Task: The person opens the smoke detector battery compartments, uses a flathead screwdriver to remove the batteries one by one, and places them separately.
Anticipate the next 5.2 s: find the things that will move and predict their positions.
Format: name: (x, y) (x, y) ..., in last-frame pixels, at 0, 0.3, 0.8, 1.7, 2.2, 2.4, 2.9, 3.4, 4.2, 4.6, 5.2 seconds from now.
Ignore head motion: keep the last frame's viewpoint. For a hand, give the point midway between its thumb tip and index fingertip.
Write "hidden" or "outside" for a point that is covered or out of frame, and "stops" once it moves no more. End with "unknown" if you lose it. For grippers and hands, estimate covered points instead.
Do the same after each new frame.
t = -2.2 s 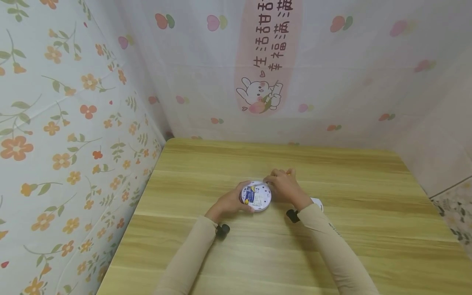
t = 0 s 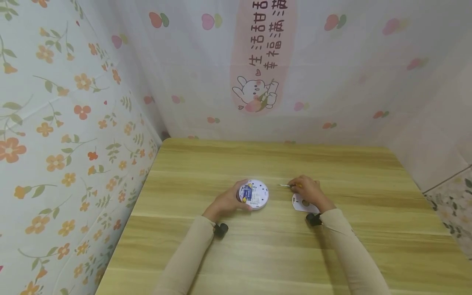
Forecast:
blue and yellow battery: (249, 193) (249, 193) (248, 193) (249, 193) (249, 193) (249, 192) (249, 192) (250, 190) (277, 187) (285, 195) (286, 199)
right hand: (293, 188) (293, 188) (291, 180) (259, 189) (252, 191) (252, 191) (251, 191) (253, 190) (280, 187) (289, 194) (291, 199)

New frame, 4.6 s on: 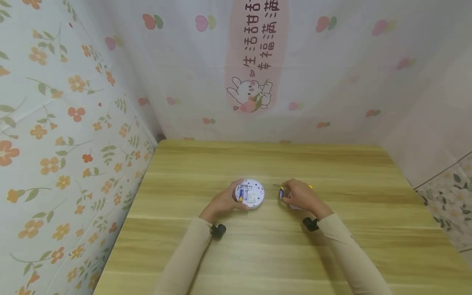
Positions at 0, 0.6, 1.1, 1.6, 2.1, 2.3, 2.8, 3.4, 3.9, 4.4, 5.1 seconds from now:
blue and yellow battery: (241, 195) (241, 195) (241, 195) (241, 195) (241, 195) (241, 195) (240, 194) (241, 194) (243, 194) (251, 193) (270, 190)
right hand: (285, 193) (286, 198) (286, 196) (269, 191) (251, 194) (245, 194) (241, 195) (243, 196) (245, 196) (253, 196) (272, 193)

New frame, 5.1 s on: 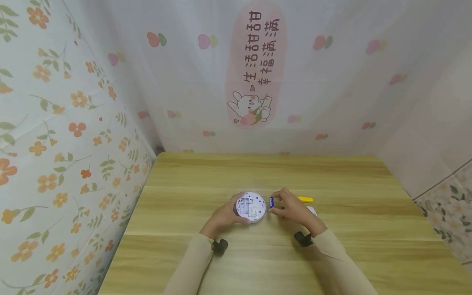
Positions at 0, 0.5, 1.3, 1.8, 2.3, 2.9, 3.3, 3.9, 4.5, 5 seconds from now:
white mounting plate cover: (310, 211) (310, 211) (310, 211) (310, 211) (302, 212) (301, 213) (284, 204) (259, 203) (251, 209) (251, 208)
blue and yellow battery: (271, 202) (279, 210) (278, 210) (279, 213) (279, 213) (279, 213) (279, 213) hidden hidden hidden
right hand: (273, 205) (280, 212) (280, 211) (293, 211) (299, 215) (298, 214) (280, 203) (256, 204) (246, 209) (246, 209)

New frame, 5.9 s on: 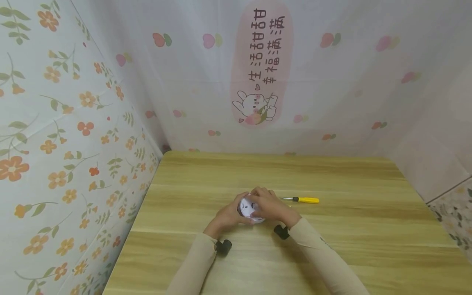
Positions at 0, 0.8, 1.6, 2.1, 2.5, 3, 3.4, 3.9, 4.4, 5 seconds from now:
right hand: (250, 208) (263, 208) (264, 209) (264, 209) (265, 210) (265, 210) (265, 210) (266, 210) stops

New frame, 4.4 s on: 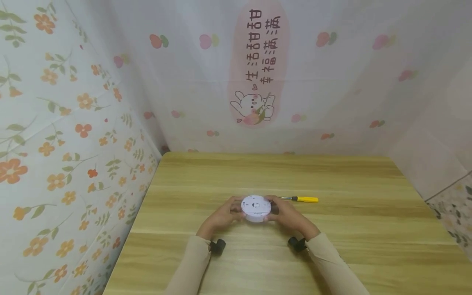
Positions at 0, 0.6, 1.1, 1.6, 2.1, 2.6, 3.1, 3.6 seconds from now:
right hand: (266, 209) (267, 207) (268, 206) (268, 202) (267, 199) (265, 204) (264, 207) (264, 211)

